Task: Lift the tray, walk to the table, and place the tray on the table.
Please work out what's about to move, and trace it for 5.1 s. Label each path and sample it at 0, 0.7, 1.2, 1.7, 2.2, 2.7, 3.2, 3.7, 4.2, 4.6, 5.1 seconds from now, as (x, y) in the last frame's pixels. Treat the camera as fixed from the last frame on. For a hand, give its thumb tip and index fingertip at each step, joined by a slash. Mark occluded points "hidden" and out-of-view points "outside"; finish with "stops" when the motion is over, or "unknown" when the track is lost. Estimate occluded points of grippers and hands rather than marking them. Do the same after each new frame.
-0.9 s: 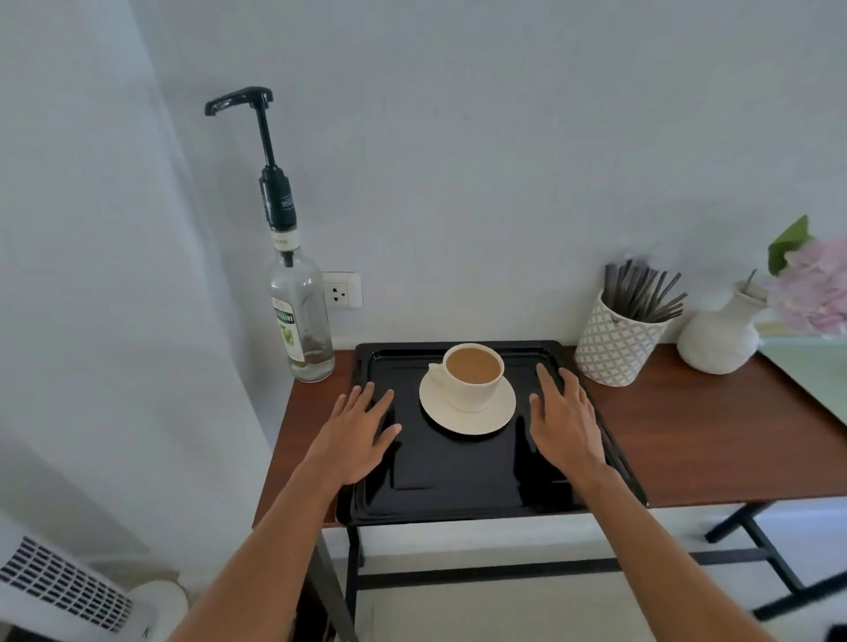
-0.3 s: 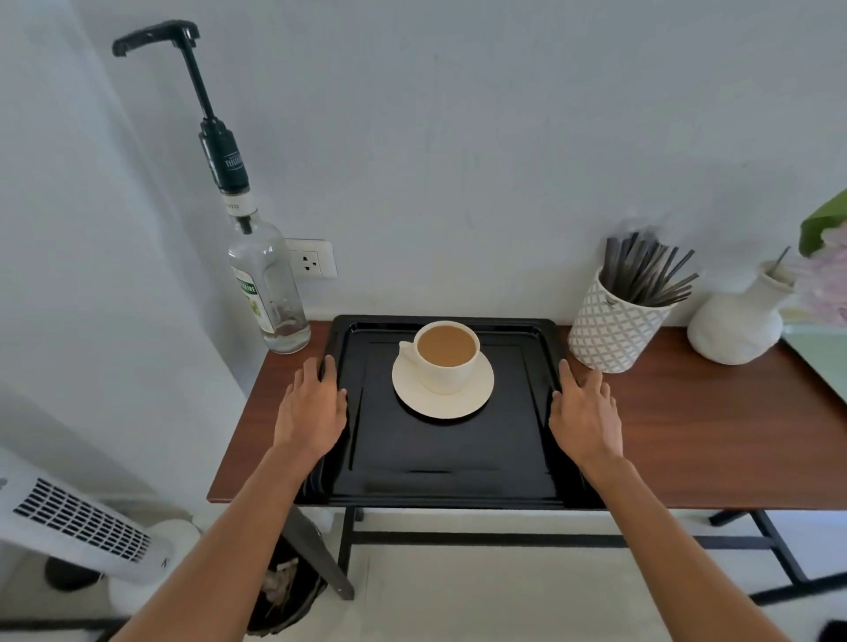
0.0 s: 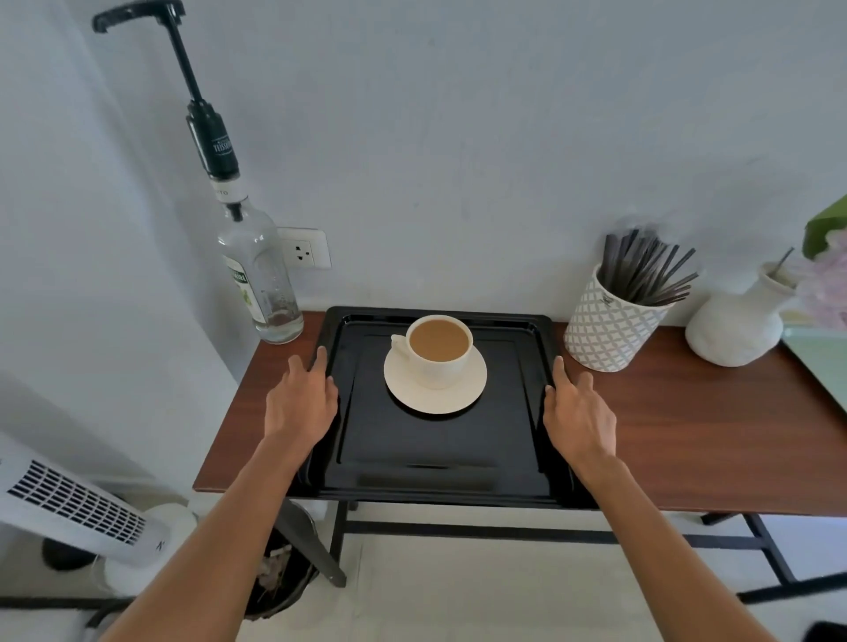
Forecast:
black tray with a coffee cup and saucer: (438, 400) (446, 404) (429, 424) (336, 486) outside outside hidden hidden hidden hidden hidden
left hand: (328, 374)/(318, 343) (333, 382)/(322, 354) (295, 417)/(275, 385) (153, 535)/(119, 505) outside unknown
right hand: (552, 388)/(563, 355) (565, 384)/(571, 354) (547, 380)/(545, 347) (456, 395)/(447, 359) (261, 459)/(245, 414) outside outside unknown

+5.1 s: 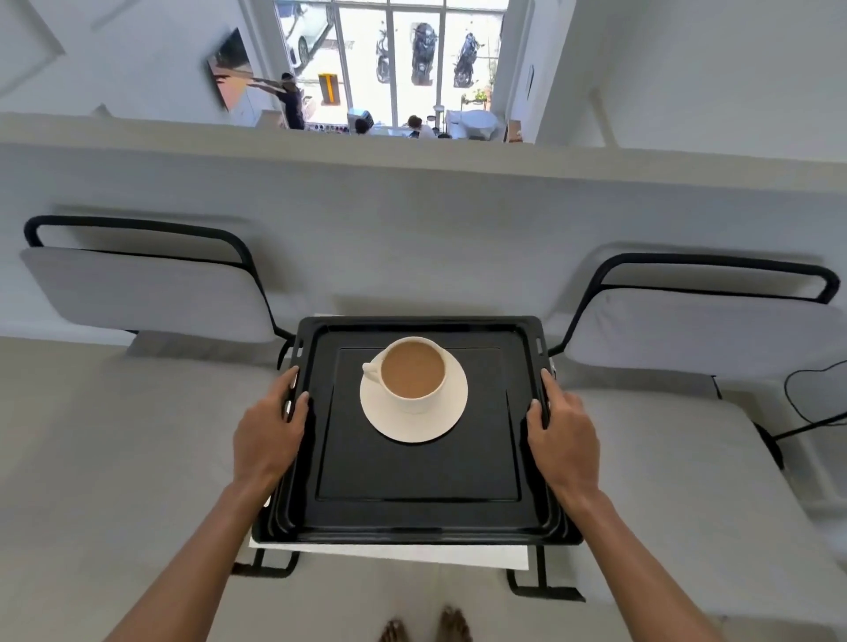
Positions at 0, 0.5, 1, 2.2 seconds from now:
black tray with a coffee cup and saucer: (418, 422) (404, 409) (402, 412) (402, 397)
left hand: (303, 392)/(294, 367) (323, 381)/(317, 363) (333, 387)/(328, 372) (338, 376)/(332, 363)
right hand: (537, 400)/(549, 369) (492, 401)/(502, 380) (478, 406)/(486, 387) (471, 392)/(479, 376)

